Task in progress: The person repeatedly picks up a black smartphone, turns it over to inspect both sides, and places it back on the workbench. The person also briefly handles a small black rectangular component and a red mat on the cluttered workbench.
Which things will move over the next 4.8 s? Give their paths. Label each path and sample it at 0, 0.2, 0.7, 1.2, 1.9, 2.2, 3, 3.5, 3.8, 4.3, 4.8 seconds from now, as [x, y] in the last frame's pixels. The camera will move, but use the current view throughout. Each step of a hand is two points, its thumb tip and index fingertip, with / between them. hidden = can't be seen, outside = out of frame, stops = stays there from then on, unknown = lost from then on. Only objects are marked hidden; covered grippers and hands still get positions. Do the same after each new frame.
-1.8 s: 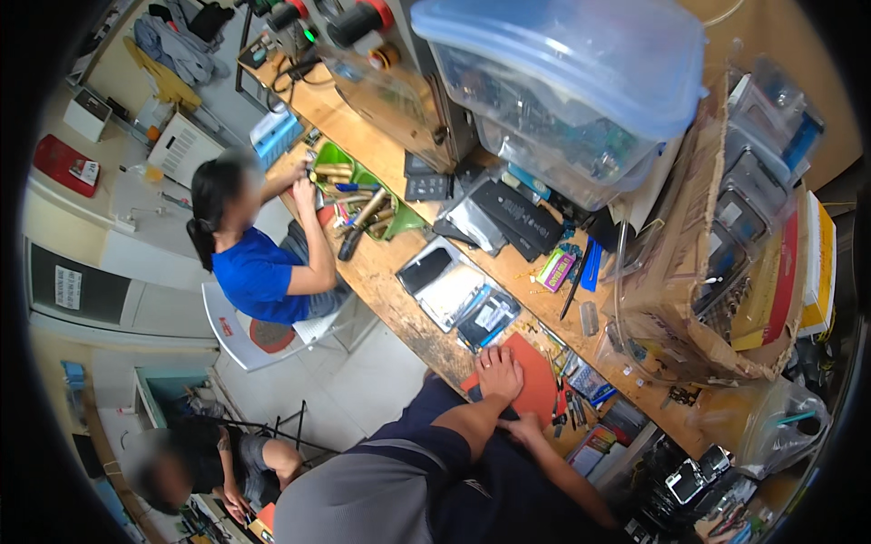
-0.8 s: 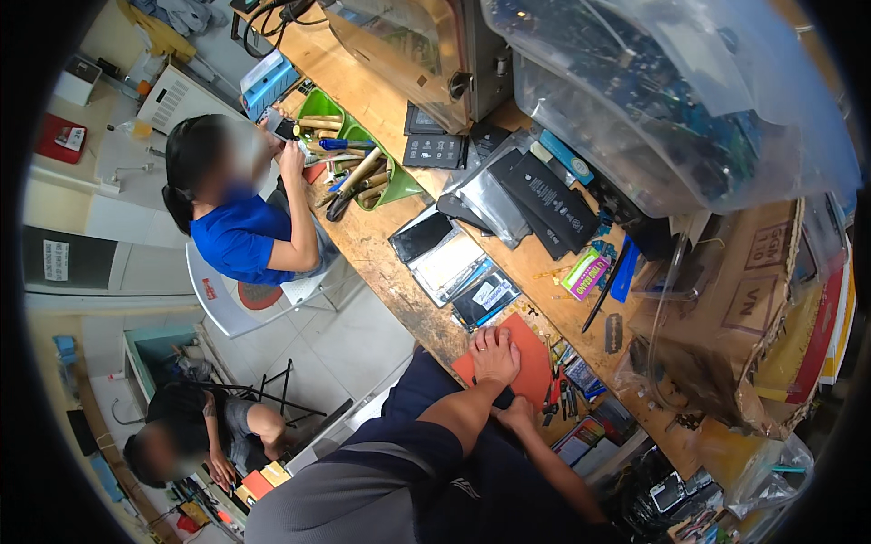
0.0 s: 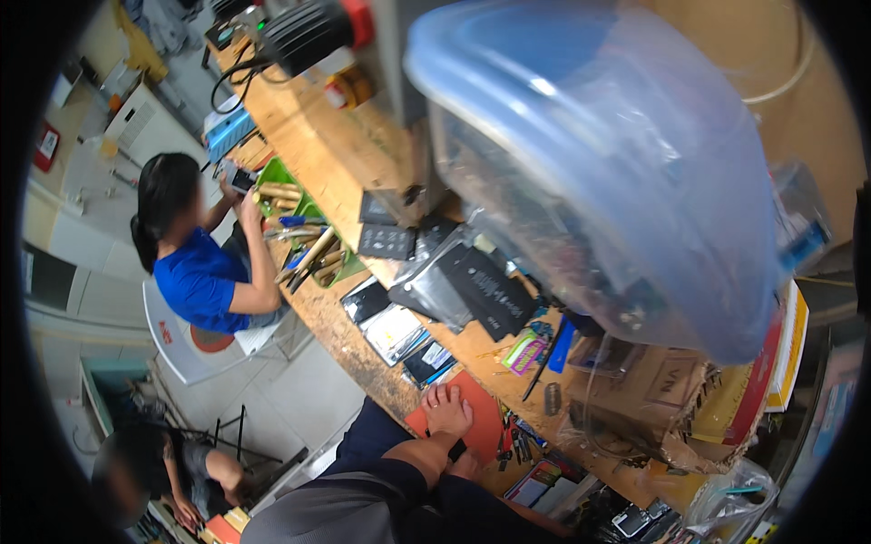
black smartphone with white label: [455, 449] [448, 443] [453, 445] [466, 452] [484, 446] [485, 465] [495, 436] [483, 447] [485, 455] [482, 449] [488, 471]
left hand: [466, 402]/[455, 387] [463, 398]/[451, 383] [424, 400]/[426, 386] [448, 401]/[460, 393] [475, 405]/[500, 396] [478, 407]/[492, 394] [481, 405]/[490, 398] [472, 412]/[483, 396] [474, 420]/[479, 416] [470, 403]/[474, 410] [462, 411]/[485, 418]
right hand: [439, 451]/[466, 447] [435, 449]/[463, 444] [453, 461]/[461, 455] [471, 488]/[488, 483] [490, 497]/[500, 459] [479, 501]/[493, 492] [490, 475]/[514, 448] [497, 469]/[489, 469] [502, 470]/[478, 469] [517, 469]/[478, 459] [529, 479]/[487, 471]

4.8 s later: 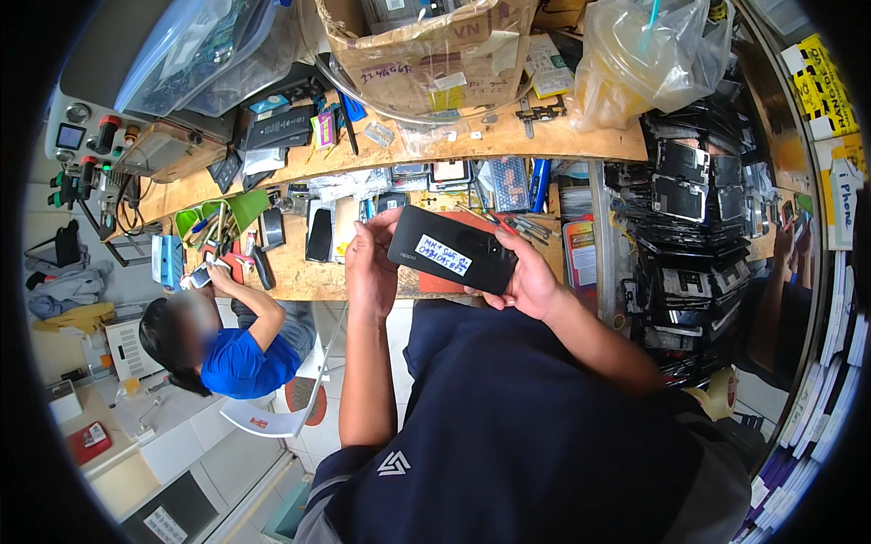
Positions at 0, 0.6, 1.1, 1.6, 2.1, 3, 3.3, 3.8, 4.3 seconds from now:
black smartphone with white label: [453, 252] [430, 245] [466, 243] [475, 277] [474, 281] [471, 282] stops
left hand: [365, 219]/[397, 212] [381, 221]/[393, 210] [433, 244]/[435, 247] [456, 282]/[453, 289] [459, 295]/[438, 267] [449, 291]/[440, 262] [449, 290]/[441, 260] [447, 289]/[437, 257] [451, 296]/[438, 267]
right hand: [504, 230]/[464, 256] [474, 252]/[456, 251] [481, 253]/[491, 230] [478, 290]/[502, 268] [470, 293]/[513, 271] [458, 298]/[508, 278] [458, 297]/[503, 280] stops

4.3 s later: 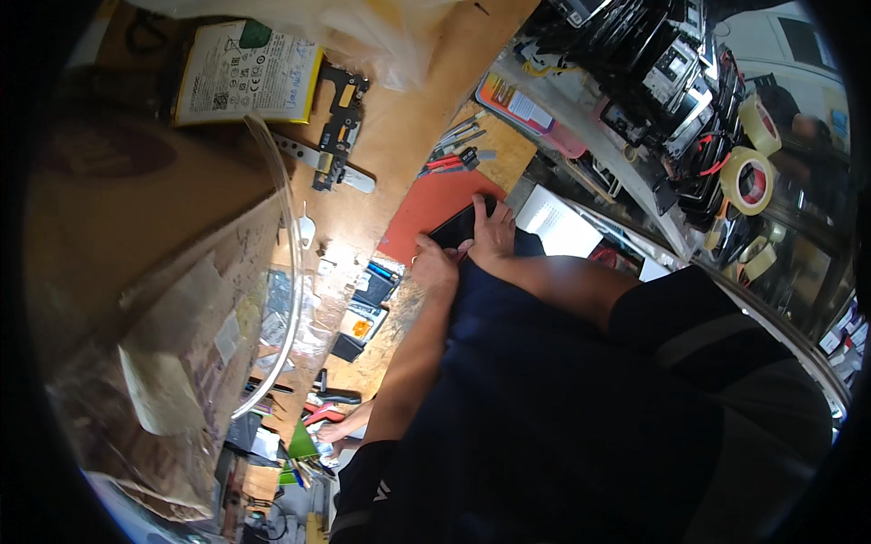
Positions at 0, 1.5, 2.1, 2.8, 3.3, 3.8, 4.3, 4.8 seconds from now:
black smartphone with white label: [459, 227] [430, 352] [445, 263] [438, 268] [436, 261] [441, 257] [447, 245] [461, 240]
left hand: [459, 246]/[424, 243] [385, 386]/[377, 361] [408, 284]/[415, 275] [404, 291]/[411, 280] [408, 289]/[413, 277] [413, 287]/[418, 275] [419, 275]/[427, 264] [451, 261]/[436, 255]
right hand: [467, 244]/[478, 194] [473, 321]/[472, 333] [450, 247]/[444, 239] [444, 260]/[437, 253] [448, 247]/[437, 240] [450, 247]/[440, 239] [444, 225]/[418, 207] [474, 230]/[458, 203]

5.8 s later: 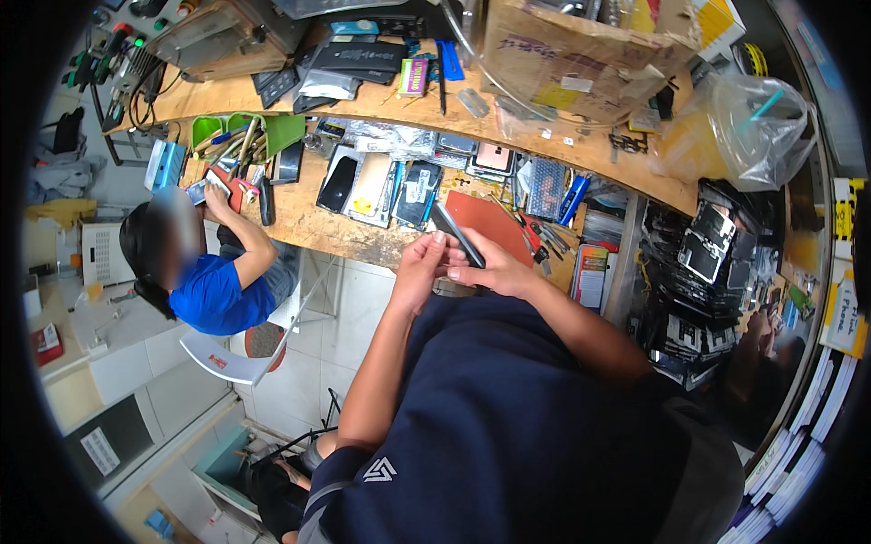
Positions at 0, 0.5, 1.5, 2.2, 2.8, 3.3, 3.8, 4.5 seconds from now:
black smartphone with white label: [457, 237] [463, 258] [483, 275] [488, 266] [495, 275] [491, 269] [481, 268] [470, 255]
left hand: [441, 236]/[454, 239] [431, 237]/[434, 234] [456, 245]/[452, 250] [456, 269]/[444, 276] [466, 270]/[456, 286] [467, 259]/[453, 267] [450, 257]/[445, 258] [435, 236]/[442, 233]
right hand: [452, 272]/[447, 231] [475, 256]/[461, 264] [505, 247]/[486, 263] [466, 268]/[470, 284] [473, 240]/[471, 280] [506, 261]/[517, 258] [497, 271]/[510, 264] [493, 273]/[497, 266]

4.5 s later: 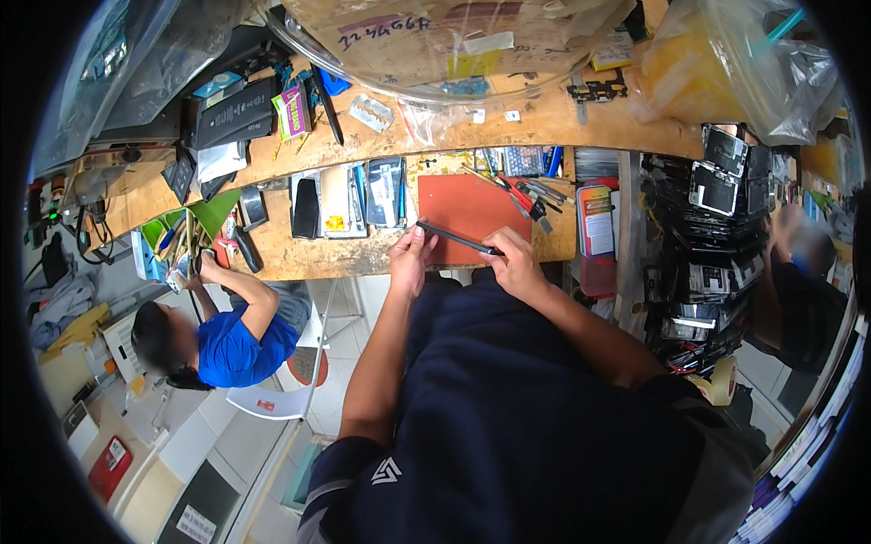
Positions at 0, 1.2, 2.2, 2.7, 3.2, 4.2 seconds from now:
left hand: [418, 229]/[425, 221] [448, 249]/[430, 230] [441, 255]/[441, 217] [442, 257]/[447, 222] [444, 248]/[450, 214] [441, 247]/[448, 212]
right hand: [487, 254]/[489, 247] [488, 263]/[490, 250] [455, 257]/[495, 240] [454, 258]/[492, 252] [455, 251]/[493, 245] [453, 249]/[492, 239]

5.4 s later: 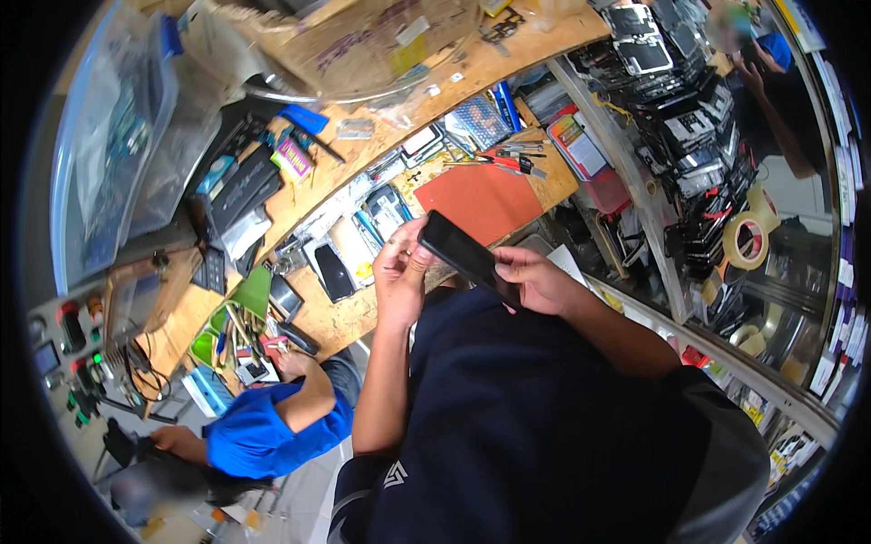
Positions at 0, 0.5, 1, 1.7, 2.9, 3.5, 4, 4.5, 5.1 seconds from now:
black smartphone with white label: [470, 258] [445, 299] [459, 322] [477, 239] [496, 252] [473, 261] [469, 295] [466, 283] [473, 284]
left hand: [423, 244]/[420, 221] [359, 293]/[373, 270] [359, 307]/[400, 286] [413, 209]/[414, 206] [483, 197]/[465, 184] [431, 235]/[430, 214] [422, 252]/[445, 219] [429, 280]/[425, 240] [444, 280]/[402, 228]
right hand: [499, 264]/[483, 267] [477, 333]/[455, 282] [478, 346]/[466, 299] [481, 270]/[497, 242] [490, 267]/[500, 264] [486, 291]/[489, 274] [488, 334]/[489, 294] [495, 323]/[508, 271] [505, 319]/[519, 282]

